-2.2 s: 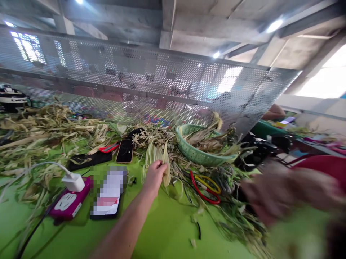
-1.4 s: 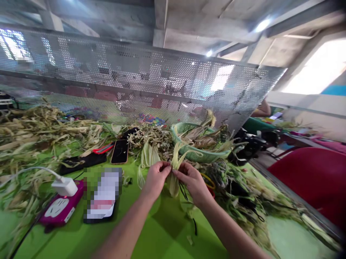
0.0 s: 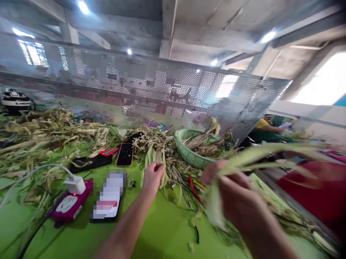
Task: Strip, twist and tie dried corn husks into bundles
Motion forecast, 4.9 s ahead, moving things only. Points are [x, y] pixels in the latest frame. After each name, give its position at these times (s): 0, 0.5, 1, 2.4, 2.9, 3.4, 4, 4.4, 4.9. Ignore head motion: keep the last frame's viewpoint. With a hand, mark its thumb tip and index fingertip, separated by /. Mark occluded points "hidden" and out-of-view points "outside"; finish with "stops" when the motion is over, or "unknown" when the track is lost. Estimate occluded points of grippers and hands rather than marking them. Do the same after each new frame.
pale corn husk bundle: [163, 170] [174, 168] [179, 168] [188, 167] [185, 168] [176, 175] [169, 163] [168, 159] [182, 167]
left hand: [165, 165]/[164, 168] [171, 167]/[173, 164] [179, 172]/[182, 171] [183, 176]/[180, 185] [178, 175]/[175, 185] [176, 172]/[172, 177] [178, 168]/[181, 169] [174, 165]/[177, 174] [183, 172]/[182, 180]

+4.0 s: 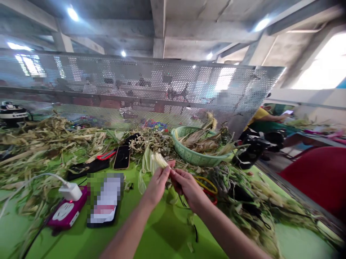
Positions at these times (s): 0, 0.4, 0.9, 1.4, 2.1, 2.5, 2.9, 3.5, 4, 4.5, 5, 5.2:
pale corn husk bundle: [163, 163] [161, 159] [175, 166] [173, 166] [174, 170] [170, 168] [170, 168] [170, 174] stops
left hand: [171, 167]/[175, 168] [167, 164]/[171, 173] [176, 171]/[177, 179] [174, 171]/[177, 171] [175, 171]/[178, 174] [173, 170]/[174, 170] [172, 170]/[172, 170] [170, 167]/[174, 173] [171, 168]/[176, 174] [172, 169]/[174, 173] [173, 169]/[176, 175] [163, 163]/[165, 169]
right hand: [171, 169]/[171, 178] [174, 172]/[172, 172] [181, 165]/[179, 163] [182, 164]/[181, 160] [182, 165]/[182, 166] [180, 167]/[178, 162] [181, 166]/[181, 161] [180, 165]/[180, 166] [179, 166]/[180, 166] [178, 169]/[175, 161] [177, 169]/[176, 167] [181, 164]/[180, 163]

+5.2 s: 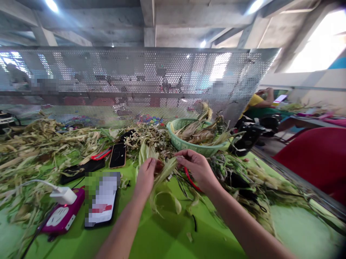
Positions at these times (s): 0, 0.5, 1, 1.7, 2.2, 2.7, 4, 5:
pale corn husk bundle: [167, 170] [181, 143] [158, 160] [147, 160] [149, 160] [159, 158] [142, 170] [144, 160]
left hand: [158, 158]/[161, 163] [151, 158]/[148, 153] [165, 161]/[173, 158] [147, 153]/[151, 158] [148, 153]/[155, 159] [164, 160]/[164, 170] [137, 148]/[139, 155] [143, 152]/[146, 158]
right hand: [177, 157]/[176, 156] [201, 144]/[203, 142] [175, 165]/[177, 164] [161, 172]/[163, 173] [156, 178]/[157, 177] [165, 167]/[163, 167] [170, 196]/[159, 192] [156, 183]/[159, 191]

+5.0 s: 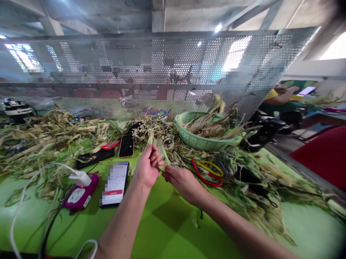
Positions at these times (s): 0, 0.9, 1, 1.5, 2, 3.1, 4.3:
pale corn husk bundle: [154, 150] [148, 153] [147, 153] [149, 155] [170, 161] [153, 161] [158, 155]
black twine strand: hidden [184, 166] [185, 166] [192, 165] [184, 162] [195, 152] [178, 198]
left hand: [152, 143]/[155, 149] [147, 141]/[147, 149] [148, 141]/[148, 149] [152, 143]/[152, 151] [175, 158]/[181, 163] [152, 144]/[150, 152] [159, 148]/[164, 155]
right hand: [164, 173]/[167, 180] [187, 162]/[184, 162] [187, 166]/[185, 165] [195, 165]/[199, 167] [190, 166]/[194, 167] [278, 164]/[276, 165] unknown

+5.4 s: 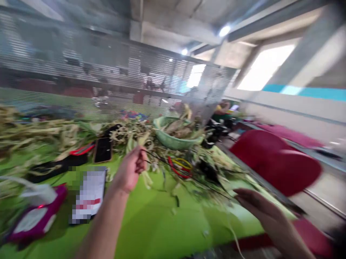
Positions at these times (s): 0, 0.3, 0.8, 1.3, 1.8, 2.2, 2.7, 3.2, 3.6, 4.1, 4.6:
pale corn husk bundle: [143, 157] [142, 161] [139, 163] [138, 162] [138, 162] [138, 161] [139, 159] [142, 154] [148, 153] [157, 158] [168, 158]
black twine spool: [208, 170] [208, 170] [215, 170] [242, 168] [254, 162] [231, 156] [210, 151] [200, 154] stops
black twine strand: [187, 175] [182, 174] [168, 168] [183, 170] [183, 159] [183, 157] [165, 173] [164, 167] [152, 159] [159, 161] [161, 163]
left hand: [146, 147]/[145, 151] [141, 147]/[139, 154] [136, 145]/[135, 152] [136, 144]/[136, 152] [137, 145]/[135, 153] [135, 145]/[136, 153] [139, 146]/[137, 153] [147, 149]/[147, 156] [153, 152]/[150, 159] [158, 162]/[159, 168] [165, 163]/[169, 171]
right hand: [240, 199]/[238, 194] [257, 205]/[254, 199] [209, 170]/[213, 170] [239, 171]/[237, 167] [259, 163]/[253, 158] unknown

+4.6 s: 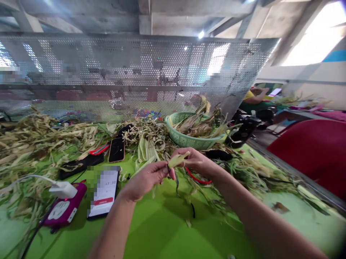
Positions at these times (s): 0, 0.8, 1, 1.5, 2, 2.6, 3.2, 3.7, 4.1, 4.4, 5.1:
pale corn husk bundle: [176, 161] [158, 152] [162, 157] [160, 158] [158, 163] [173, 156] [158, 167] [161, 154] [158, 153] [165, 157] [174, 151]
black twine strand: [168, 167] [161, 164] [161, 166] [164, 161] [159, 168] [168, 160] [159, 165] [164, 158] [160, 161] [160, 158] [169, 157]
left hand: [171, 168]/[176, 177] [158, 155]/[161, 158] [161, 158]/[163, 163] [159, 154]/[162, 159] [160, 157]/[162, 160] [167, 161]/[170, 164] [159, 159]/[162, 161] [160, 155]/[162, 158] [154, 153]/[156, 153] [158, 155]/[161, 155] [166, 161]/[170, 154]
right hand: [174, 163]/[173, 165] [165, 168]/[164, 172] [166, 171]/[165, 174] [169, 161]/[175, 168] [158, 178]/[170, 185] [175, 151]/[177, 157] [160, 179]/[166, 186] [170, 157]/[174, 164] [167, 168]/[163, 167] [164, 164]/[162, 157] [170, 153]/[173, 158]

